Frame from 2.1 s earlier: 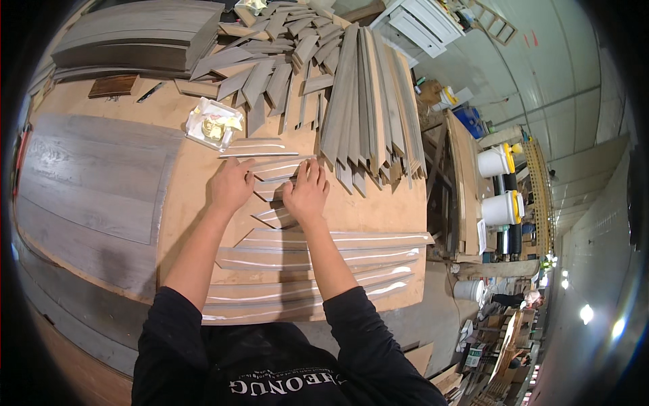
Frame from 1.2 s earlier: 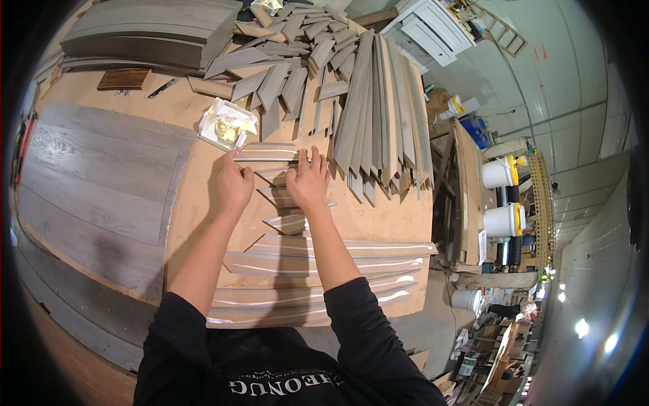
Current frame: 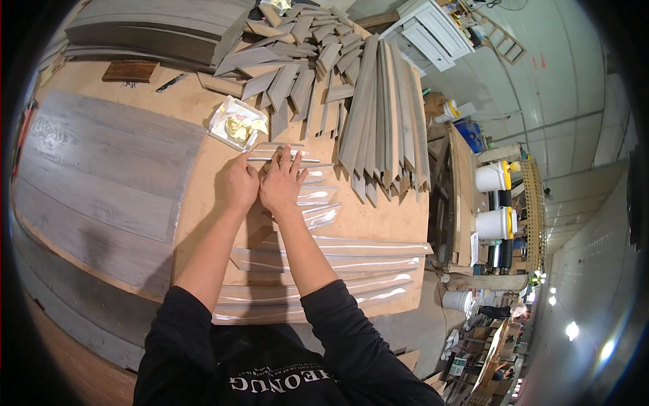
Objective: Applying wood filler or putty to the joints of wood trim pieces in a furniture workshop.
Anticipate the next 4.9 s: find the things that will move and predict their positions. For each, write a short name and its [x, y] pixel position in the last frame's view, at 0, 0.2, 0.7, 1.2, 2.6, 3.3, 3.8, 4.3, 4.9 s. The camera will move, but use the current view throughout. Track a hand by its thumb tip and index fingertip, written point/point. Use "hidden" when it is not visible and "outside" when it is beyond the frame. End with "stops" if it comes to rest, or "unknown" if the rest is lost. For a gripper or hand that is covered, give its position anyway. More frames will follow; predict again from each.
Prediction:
long gray mitered trim strip: [297, 312] [297, 312] [297, 312] [297, 312] [230, 331] [73, 96] hidden [97, 200] [94, 201]
left hand: [249, 166]/[247, 154] [252, 165]/[250, 152] [254, 169]/[253, 153] [159, 317]/[168, 309] [133, 345]/[121, 328] unknown
right hand: [264, 174]/[282, 155] [263, 173]/[279, 155] [281, 181]/[280, 157] [321, 337]/[308, 320] [234, 342]/[229, 320] unknown

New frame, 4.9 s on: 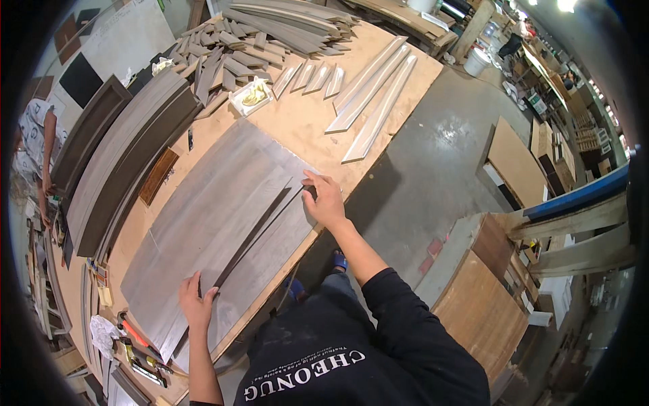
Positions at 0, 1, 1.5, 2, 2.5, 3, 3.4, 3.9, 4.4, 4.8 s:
long gray mitered trim strip: [236, 245] [230, 250] [226, 263] [238, 264] [250, 251] [256, 244] [289, 204] stops
short gray mitered trim piece: [284, 81] [284, 81] [284, 81] [284, 81] [284, 81] [284, 81] [284, 81] [282, 81] [293, 85] [349, 101]
left hand: [214, 292]/[198, 275] [218, 292]/[203, 274] [155, 323]/[143, 326] [158, 322]/[149, 324] [210, 326]/[192, 308] [207, 314]/[185, 293] [290, 132]/[284, 119] [271, 99]/[269, 83] [286, 106]/[275, 82] [331, 138]/[316, 113]
right hand: [306, 196]/[306, 173] [304, 190]/[304, 182] [310, 191]/[307, 176] [326, 185]/[324, 168] [332, 175]/[334, 173] [337, 174]/[337, 171] [402, 158]/[406, 170] [431, 140]/[425, 147] [366, 110]/[362, 107] [357, 89]/[323, 90]

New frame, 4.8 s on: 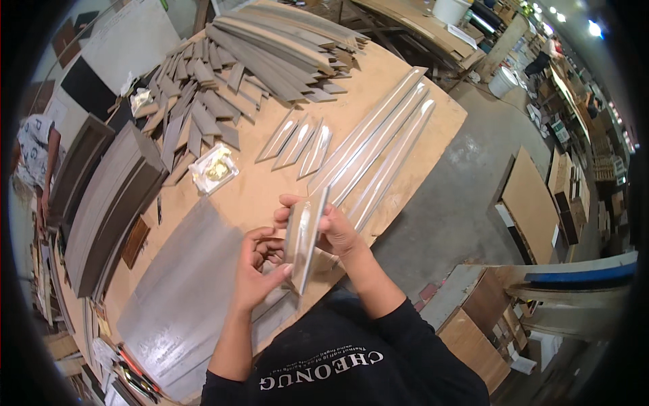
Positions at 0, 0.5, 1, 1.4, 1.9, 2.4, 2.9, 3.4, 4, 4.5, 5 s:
long gray mitered trim strip: [260, 318] [260, 318] [260, 318] [260, 318] [218, 334] [222, 334] [221, 343] stops
short gray mitered trim piece: [304, 235] [254, 282] [254, 263] [261, 265] [253, 261] [251, 259] [250, 259] [250, 259] [250, 259] [250, 259] [261, 247]
long gray mitered trim strip: [372, 150] [372, 150] [372, 150] [372, 150] [372, 150] [372, 150] [372, 150] [344, 202] [171, 317] [176, 297] [188, 283]
left hand: [285, 268]/[270, 231] [245, 325]/[261, 291] [234, 272]/[244, 255] [247, 262]/[256, 255] [267, 315]/[253, 292] [272, 310]/[258, 289] [316, 234]/[306, 210] [294, 307]/[274, 287] [167, 352]/[141, 339] [172, 329]/[159, 312] [182, 313]/[170, 295]
right hand: [316, 222]/[282, 196] [296, 270]/[256, 227] [294, 294]/[293, 279] [296, 289]/[293, 280] [290, 285]/[292, 284] [292, 284]/[295, 284] [332, 274]/[332, 262] [356, 211]/[333, 197] [199, 330]/[171, 317] [218, 283]/[215, 260] [264, 253]/[273, 242]

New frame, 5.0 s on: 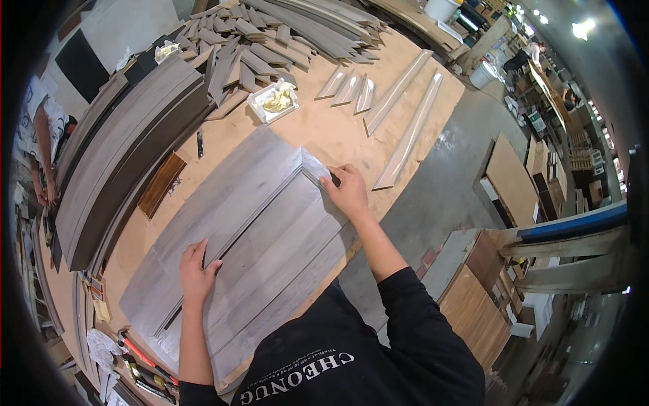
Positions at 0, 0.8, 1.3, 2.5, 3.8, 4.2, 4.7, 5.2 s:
short gray mitered trim piece: [319, 176] [319, 175] [316, 175] [317, 176] [331, 193] stops
long gray mitered trim strip: [229, 224] [232, 222] [230, 220] [252, 197] [216, 254] stops
short gray mitered trim piece: [332, 83] [332, 83] [332, 83] [332, 83] [332, 83] [329, 86] [318, 143] [220, 336]
left hand: [220, 265]/[205, 242] [222, 255]/[217, 228] [220, 254]/[218, 225] [256, 177]/[251, 178] [315, 128]/[309, 122] [311, 107]/[311, 90] [306, 191]/[289, 182] [238, 343]/[206, 332]
right hand: [325, 180]/[331, 171] [323, 182]/[329, 170] [322, 182]/[329, 171] [322, 184]/[327, 172] [404, 216]/[403, 223] [431, 196]/[429, 201] [320, 159]/[309, 148] [245, 326]/[200, 307]

